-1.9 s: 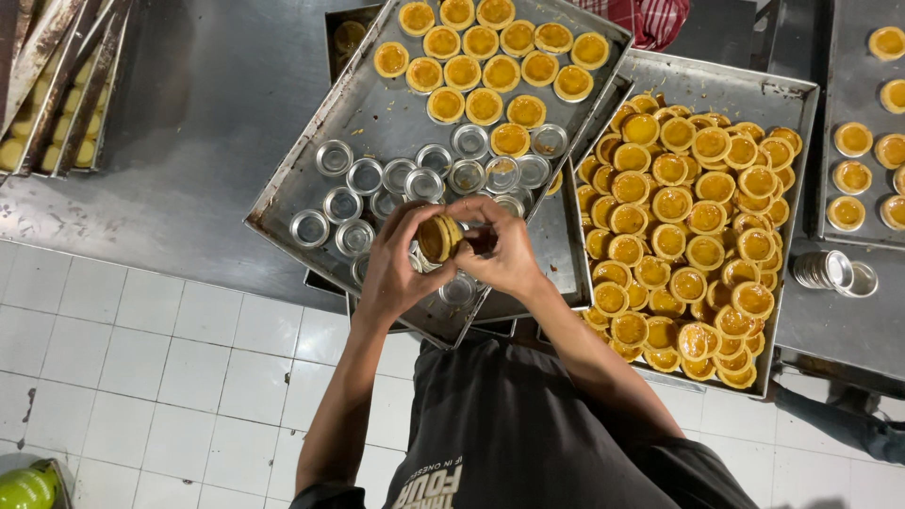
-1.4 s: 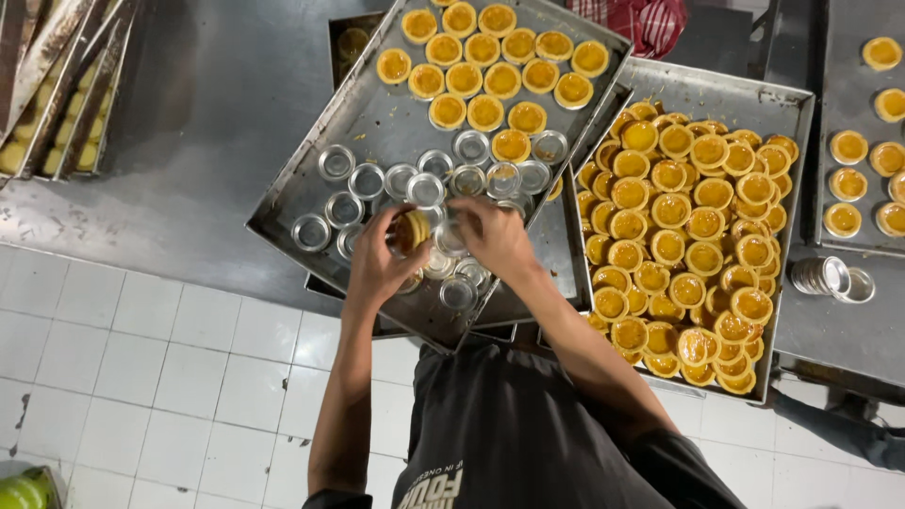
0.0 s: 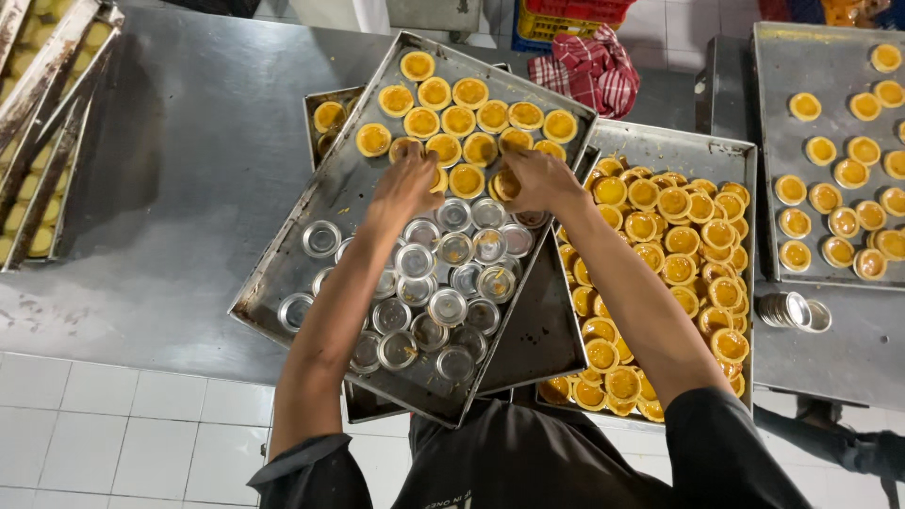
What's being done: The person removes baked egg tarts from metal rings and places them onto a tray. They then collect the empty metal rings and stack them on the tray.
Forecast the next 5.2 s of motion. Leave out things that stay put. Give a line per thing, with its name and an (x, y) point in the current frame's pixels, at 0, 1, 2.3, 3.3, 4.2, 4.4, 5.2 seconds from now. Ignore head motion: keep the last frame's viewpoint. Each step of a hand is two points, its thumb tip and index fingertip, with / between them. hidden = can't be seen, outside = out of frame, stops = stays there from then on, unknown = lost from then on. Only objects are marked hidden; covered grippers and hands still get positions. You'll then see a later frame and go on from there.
stack of egg tarts: (430, 180) (413, 203) (471, 321) (692, 336) (712, 349) (683, 352) (692, 354)
stack of egg tarts: (506, 184) (768, 349) (714, 365) hidden hidden hidden hidden
left hand: (436, 200)/(428, 166) (426, 218)/(414, 189) (489, 341)/(468, 299) (691, 360)/(702, 326) (727, 379)/(724, 341) (691, 381)/(695, 342) (696, 380)/(707, 344)
right hand: (505, 209)/(501, 162) (739, 356)/(753, 337) (685, 364)/(703, 333) (819, 427)/(817, 424) (737, 381)/(732, 386) (736, 382)/(732, 388) (710, 389)/(706, 378)

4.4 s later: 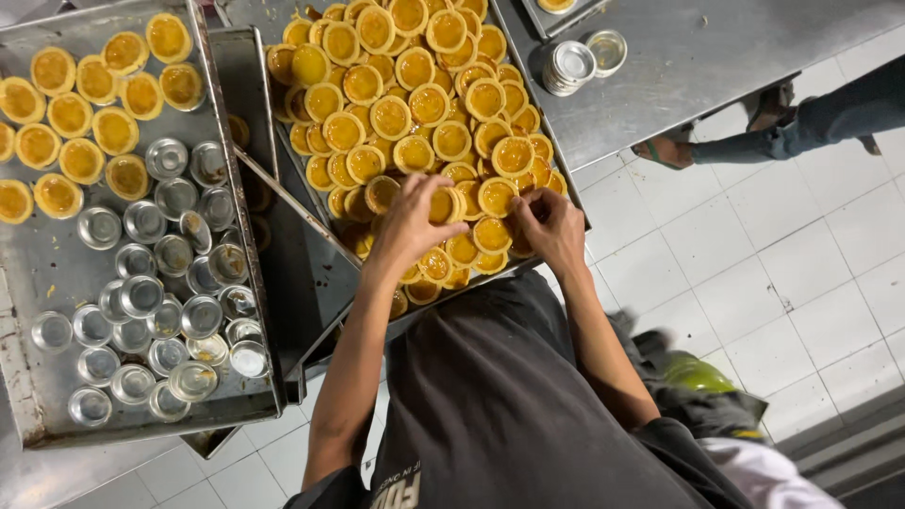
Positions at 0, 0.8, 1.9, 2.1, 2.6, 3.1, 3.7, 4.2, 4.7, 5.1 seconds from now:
stack of egg tarts: (443, 206) (440, 208) (385, 195) (394, 191) (462, 170) hidden hidden hidden hidden hidden
stack of egg tarts: hidden hidden hidden hidden hidden hidden (125, 181) (70, 218) (59, 244) (46, 198)
left hand: (464, 231)/(451, 187) (458, 231)/(451, 187) (411, 215)/(386, 179) (421, 214)/(397, 177) (481, 203)/(468, 142) (328, 174)/(322, 141) (151, 192)/(99, 169) (102, 237)/(58, 209) (82, 243)/(49, 240) (66, 213)/(21, 193)
right hand: (515, 199)/(523, 204) (482, 229)/(477, 218) (492, 223)/(485, 214) (499, 221)/(493, 213) (508, 216)/(506, 218) (496, 236)/(484, 236) (354, 231)/(344, 227) (163, 118)/(139, 80) (183, 127)/(154, 87) (150, 131)/(115, 92)

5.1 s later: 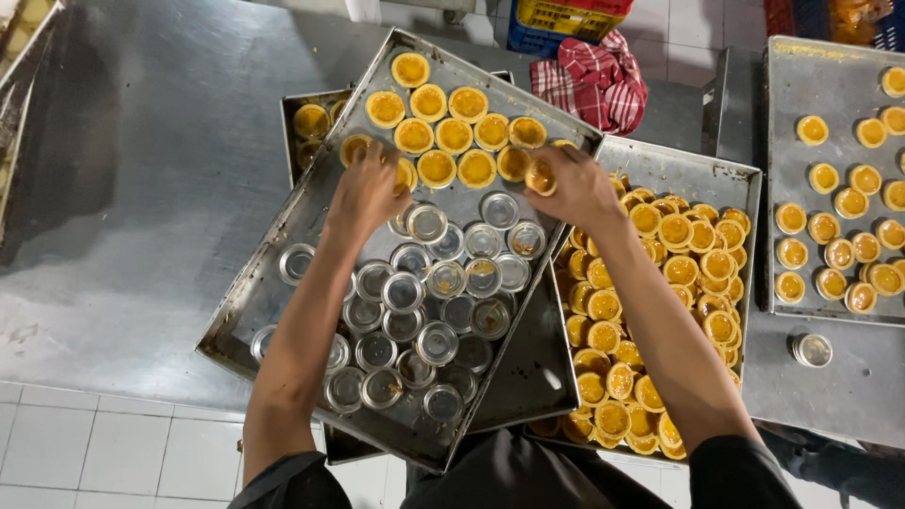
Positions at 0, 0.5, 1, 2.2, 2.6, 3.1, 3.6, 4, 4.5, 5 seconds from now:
stack of egg tarts: (403, 175) (402, 184) (365, 155) (370, 162) (405, 131) (416, 132) (419, 134) (409, 133) (433, 241) (434, 235)
stack of egg tarts: (540, 175) (512, 163) (511, 175) (470, 170) (473, 176) (474, 173) (477, 171) (484, 175) (475, 204) (478, 203)
left hand: (403, 193)/(393, 161) (409, 204)/(399, 168) (373, 176)/(359, 144) (383, 190)/(372, 152) (412, 162)/(407, 118) (408, 128)/(413, 114) (415, 151)/(422, 111) (424, 159)/(423, 128) (428, 264)/(464, 218) (428, 255)/(460, 214)
right hand: (523, 195)/(530, 160) (504, 186)/(514, 146) (493, 202)/(516, 157) (473, 195)/(470, 151) (474, 200)/(478, 162) (470, 196)/(469, 158) (470, 191)/(463, 162) (469, 200)/(468, 170) (455, 204)/(457, 187) (456, 197)/(463, 185)

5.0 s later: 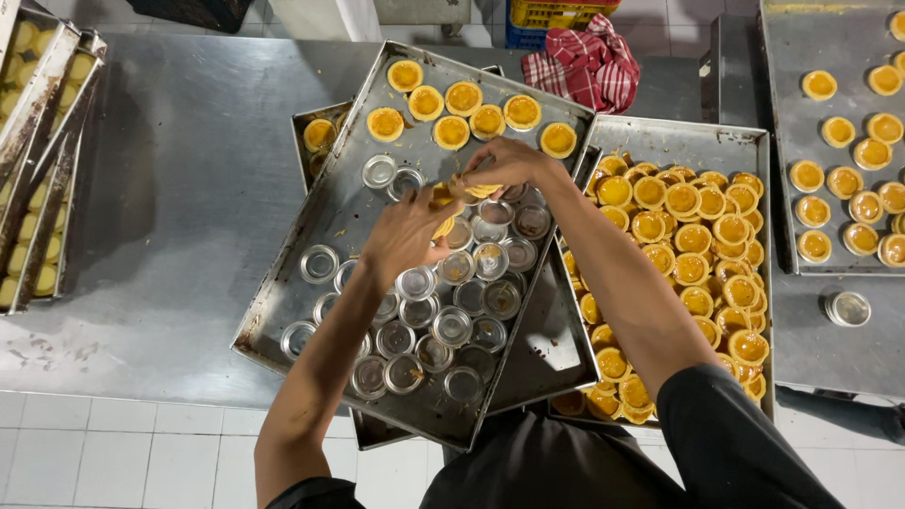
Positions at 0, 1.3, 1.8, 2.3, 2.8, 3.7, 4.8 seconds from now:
stack of egg tarts: (443, 222) (449, 336) (497, 379) (492, 383) (484, 379) (489, 383) (647, 280)
stack of egg tarts: (481, 187) (738, 301) (644, 317) (693, 319) (682, 323) (705, 306) (763, 377)
round metal tart mold: (444, 194) (464, 192) stops
left hand: (439, 242)/(465, 199) (459, 348)/(454, 306) (505, 390)/(503, 349) (499, 393)/(497, 352) (491, 388)/(488, 347) (497, 390)/(488, 350) (653, 304)/(659, 270)
right hand: (459, 182)/(465, 172) (729, 305)/(726, 304) (629, 335)/(656, 294) (672, 342)/(684, 290) (669, 350)/(675, 304) (688, 321)/(706, 283) (760, 370)/(756, 365)

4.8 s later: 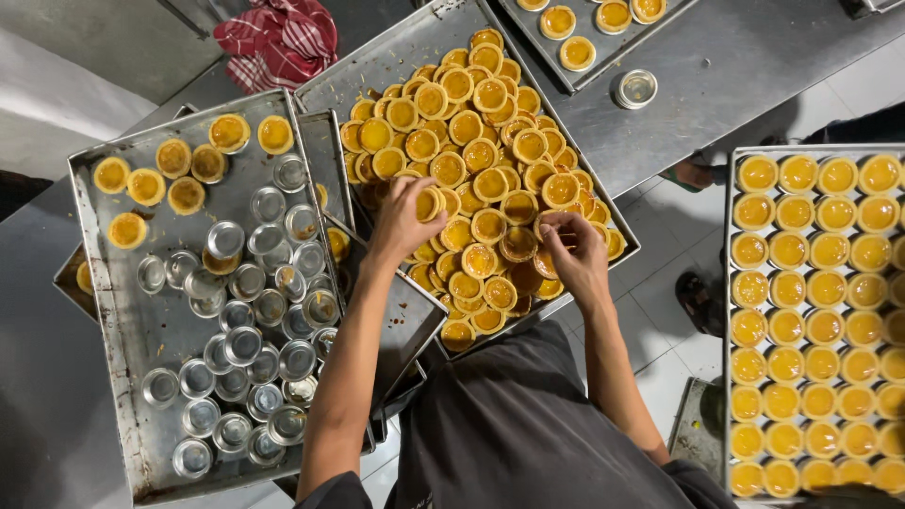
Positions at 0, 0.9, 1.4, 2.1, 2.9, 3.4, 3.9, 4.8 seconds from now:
stack of egg tarts: (428, 204) (434, 231) (461, 187) (464, 186) hidden hidden hidden hidden
stack of egg tarts: (552, 226) (551, 176) (529, 160) (520, 169) hidden hidden hidden hidden
left hand: (445, 221)/(435, 187) (468, 240)/(447, 204) (474, 208)/(470, 156) (485, 207)/(472, 155) (418, 183)/(406, 157) outside outside (367, 506)/(372, 494)
right hand: (542, 224)/(544, 218) (539, 183)/(547, 167) (543, 153)/(546, 149) (539, 159)/(534, 158) (474, 208)/(477, 211) outside outside (215, 293)/(170, 276)

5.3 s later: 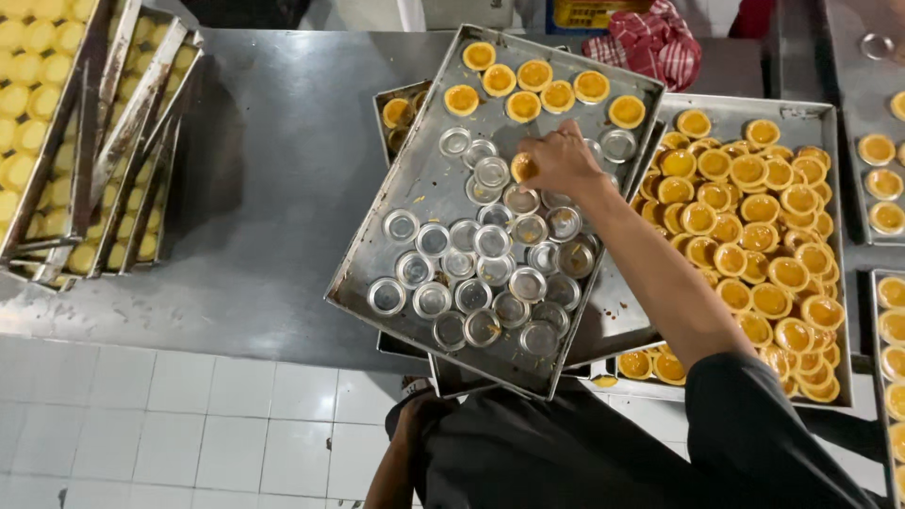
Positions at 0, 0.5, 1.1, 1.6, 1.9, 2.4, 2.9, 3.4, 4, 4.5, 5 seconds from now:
egg tart: (525, 167) (523, 178) (524, 179) (521, 176) (526, 140) (504, 126) (553, 114) (558, 130) (558, 125) (494, 130) (490, 131)
left hand: (438, 374)/(439, 370) (440, 414)/(441, 406) (441, 468)/(428, 442) (467, 417)/(461, 398) (420, 415)/(420, 404) (341, 234)/(345, 217) (456, 126)/(459, 94) (463, 118)/(468, 99) (464, 111)/(466, 88) (457, 128)/(458, 97) (449, 122)/(458, 101)
right hand: (521, 195)/(523, 162) (520, 197)/(529, 161) (528, 199)/(530, 163) (514, 192)/(530, 158) (519, 148)/(524, 115) (497, 143)/(508, 111) (523, 128)/(543, 96) (542, 144)/(557, 108) (530, 132)/(551, 110) (473, 129)/(473, 110) (470, 134)/(464, 101)

